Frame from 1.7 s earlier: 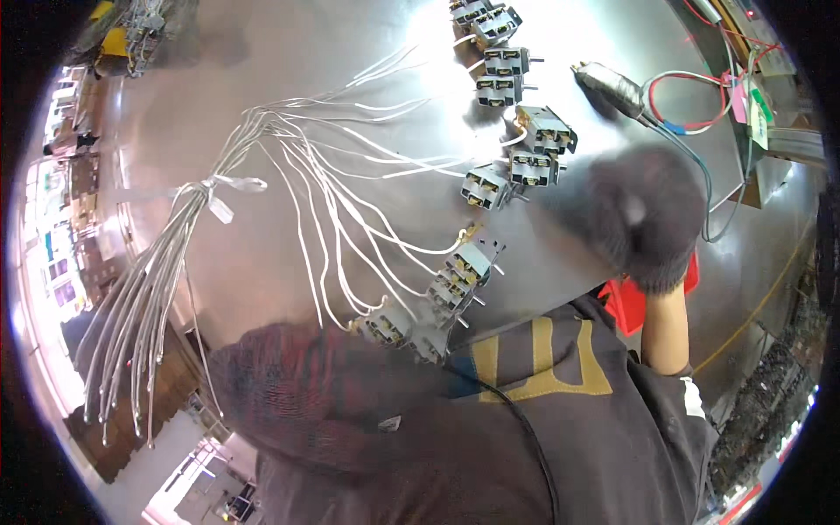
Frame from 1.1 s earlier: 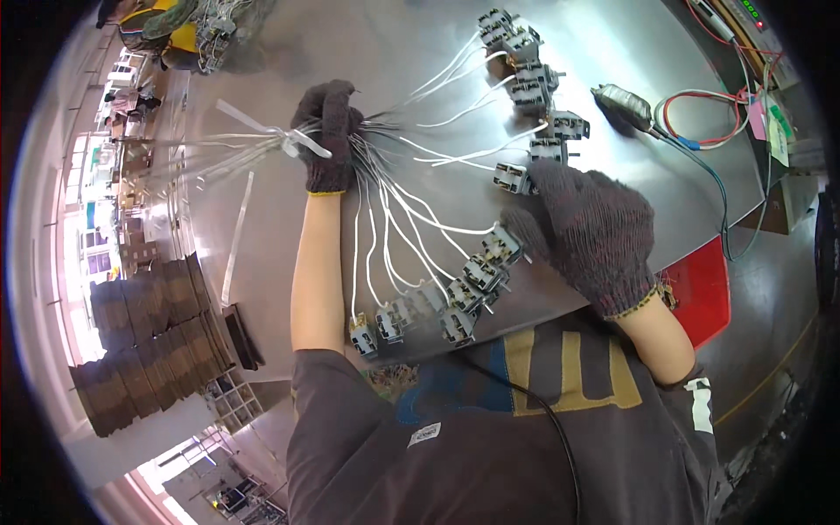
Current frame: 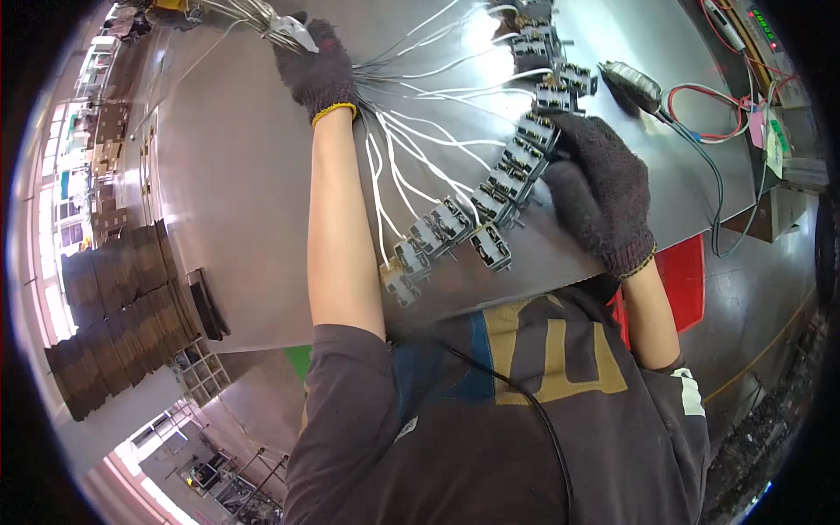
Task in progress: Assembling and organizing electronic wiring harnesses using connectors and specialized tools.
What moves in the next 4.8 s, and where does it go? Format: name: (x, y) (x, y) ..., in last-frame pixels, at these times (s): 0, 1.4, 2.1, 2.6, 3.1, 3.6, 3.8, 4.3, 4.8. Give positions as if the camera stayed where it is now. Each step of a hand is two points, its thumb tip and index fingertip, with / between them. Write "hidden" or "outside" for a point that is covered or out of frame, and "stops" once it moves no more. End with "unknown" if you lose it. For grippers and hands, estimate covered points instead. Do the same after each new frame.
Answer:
bundle of wired thermostat switches: (378, 102) (419, 80) (419, 76) (422, 73) (424, 74) (411, 78) (402, 79) (402, 82) (396, 93)
tape-wrapped test plug probe: (631, 87) (631, 87) (640, 122) (631, 115) (632, 114) (651, 128) (619, 109) (620, 107) (611, 111)
left hand: (322, 26)/(302, 21) (432, 130)/(488, 66) (446, 143)/(480, 84) (434, 138)/(489, 79) (448, 138)/(498, 76) (457, 143)/(489, 82) (445, 141)/(480, 80) (453, 145)/(486, 82) (429, 148)/(467, 90)
right hand: (540, 173)/(555, 123) (551, 163)/(568, 94) (623, 118)/(631, 77) (627, 114)/(619, 66) (634, 112)/(619, 62) (619, 115)/(625, 75) (589, 111)/(597, 60) (601, 110)/(596, 55) (559, 122)/(572, 77)

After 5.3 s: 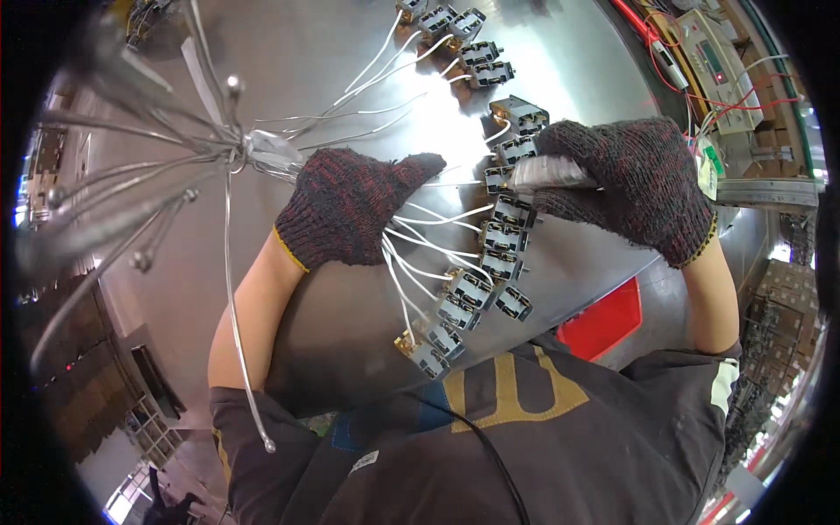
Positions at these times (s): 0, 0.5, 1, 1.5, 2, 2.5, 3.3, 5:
bundle of wired thermostat switches: (354, 164) (354, 166) (344, 180) (359, 175) (350, 179) (349, 183) (353, 186) (359, 191)
tape-wrapped test plug probe: (554, 173) (558, 187) (557, 242) (567, 239) (546, 265) (547, 261) (561, 292) (552, 325)
left hand: (405, 234)/(429, 161) (402, 242)/(426, 163) (392, 249)/(413, 173) (409, 247)/(433, 169) (400, 247)/(423, 171) (398, 251)/(419, 173) (408, 249)/(431, 172) (415, 242)/(424, 163)
right hand: (555, 195)/(554, 141) (560, 210)/(564, 164) (544, 268)/(566, 225) (564, 267)/(576, 211) (539, 288)/(561, 244) (535, 285)/(557, 233) (542, 318)/(569, 272) (535, 344)/(573, 308)

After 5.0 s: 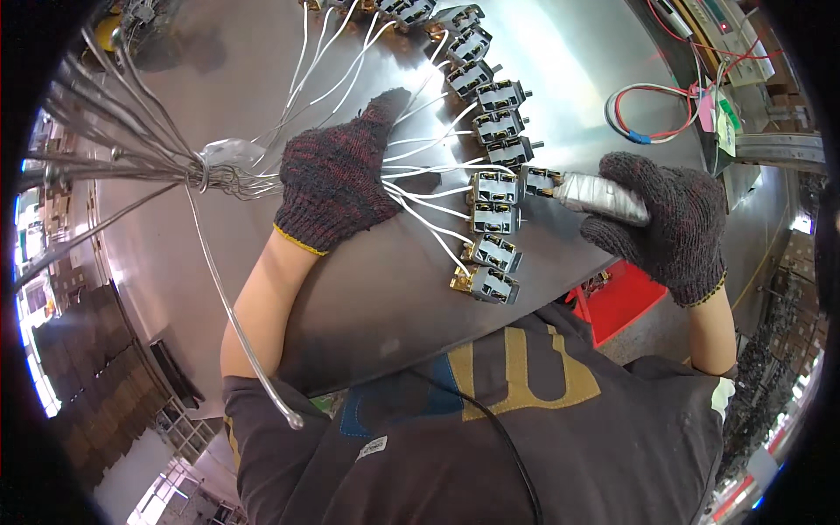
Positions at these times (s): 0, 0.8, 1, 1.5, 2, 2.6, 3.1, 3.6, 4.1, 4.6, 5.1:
bundle of wired thermostat switches: (348, 151) (350, 148) (353, 148) (352, 156) (356, 152) (363, 147) (358, 143) (353, 157) (354, 158) (356, 160) (368, 141)
tape-wrapped test plug probe: (601, 197) (596, 205) (603, 203) (563, 203) (566, 224) (558, 230) (564, 261) (548, 278) (562, 302) (553, 313) (573, 301)
left hand: (425, 178)/(399, 98) (425, 182)/(398, 98) (445, 180)/(410, 95) (439, 184)/(408, 103) (436, 177)/(410, 100) (452, 178)/(420, 97) (444, 168)/(411, 87) (440, 189)/(405, 102) (439, 179)/(410, 102) (443, 187)/(410, 102) (449, 179)/(416, 93)
right hand: (594, 227)/(613, 166) (599, 231)/(603, 167) (582, 238)/(599, 169) (564, 231)/(567, 170) (550, 263)/(566, 196) (561, 254)/(560, 187) (546, 288)/(572, 243) (551, 307)/(565, 249) (542, 329)/(567, 285) (546, 340)/(556, 283) (555, 321)/(580, 277)

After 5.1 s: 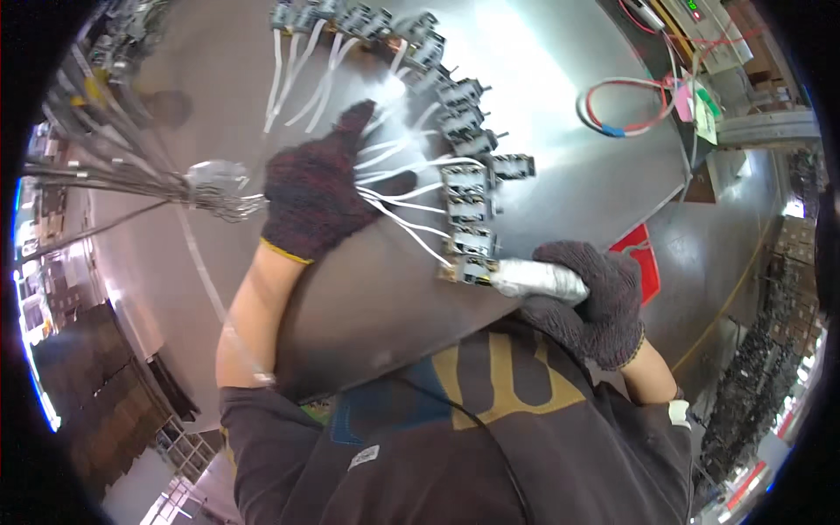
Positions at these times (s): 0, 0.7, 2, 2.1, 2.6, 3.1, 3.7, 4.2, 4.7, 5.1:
bundle of wired thermostat switches: (325, 160) (335, 159) (305, 181) (304, 182) (304, 181) (321, 173) (328, 154) (314, 171) (310, 178) (319, 169)
tape-wrapped test plug probe: (539, 280) (535, 297) (503, 261) (500, 260) (518, 267) (525, 288) (530, 291) (533, 303) (514, 298) (509, 302)
left hand: (405, 183)/(363, 109) (403, 186)/(370, 107) (381, 191)/(347, 127) (379, 191)/(345, 127) (383, 193)/(346, 121) (398, 190)/(365, 116) (396, 183)/(364, 107) (381, 188)/(354, 119) (380, 189)/(352, 125) (395, 187)/(361, 119)
right hand: (526, 302)/(542, 255) (534, 318)/(531, 256) (499, 289)/(512, 230) (503, 286)/(514, 224) (499, 307)/(514, 239) (512, 321)/(525, 262) (543, 316)/(529, 251) (515, 334)/(527, 283) (503, 325)/(518, 273) (515, 319)/(509, 265)

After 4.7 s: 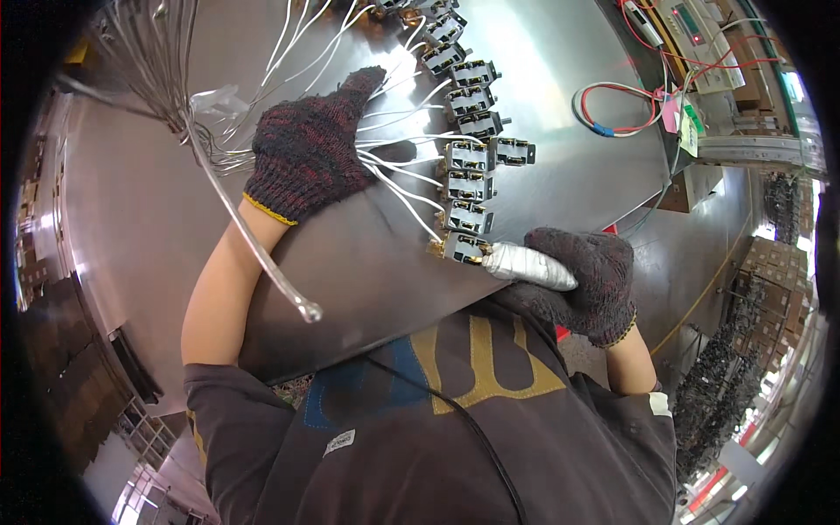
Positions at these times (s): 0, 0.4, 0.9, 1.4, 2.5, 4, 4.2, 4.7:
bundle of wired thermostat switches: (318, 129) (333, 118) (342, 111) (363, 73) (56, 265) (140, 191) (152, 124) (272, 34)
tape-wrapped test plug probe: (529, 265) (503, 272) (513, 253) (707, 106) outside stops
left hand: (393, 148)/(371, 79) (411, 146)/(384, 73) (417, 143)/(392, 65) (401, 125)/(384, 29) (90, 209)/(49, 178) (182, 54)/(187, 0) (202, 36)/outside outside
right hand: (515, 294)/(535, 241) (528, 287)/(532, 230) (553, 266)/(549, 208) (720, 93)/(713, 109) unknown

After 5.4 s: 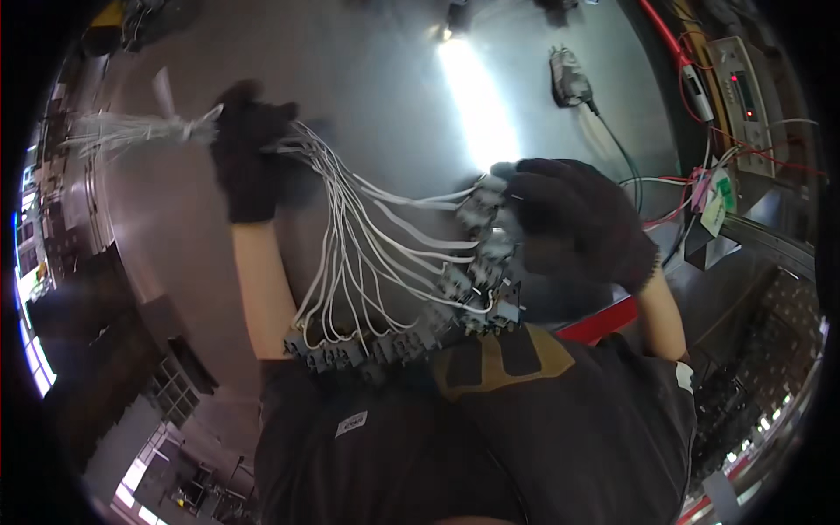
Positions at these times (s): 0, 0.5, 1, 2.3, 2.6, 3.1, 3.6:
bundle of wired thermostat switches: (339, 190) (300, 204) (291, 239) (327, 188) (325, 167) (321, 165) (318, 150)
left hand: (216, 110)/(237, 105) (232, 116)/(244, 97) (239, 141)/(248, 109) (259, 89)/(285, 84) (255, 84)/(286, 79) (250, 87)/(281, 84) (247, 80)/(278, 83)
right hand: (549, 226)/(534, 175) (502, 268)/(493, 229) (459, 346)/(470, 301) (708, 53)/(708, 52) (682, 50)/(687, 52) (686, 42)/(690, 44) outside

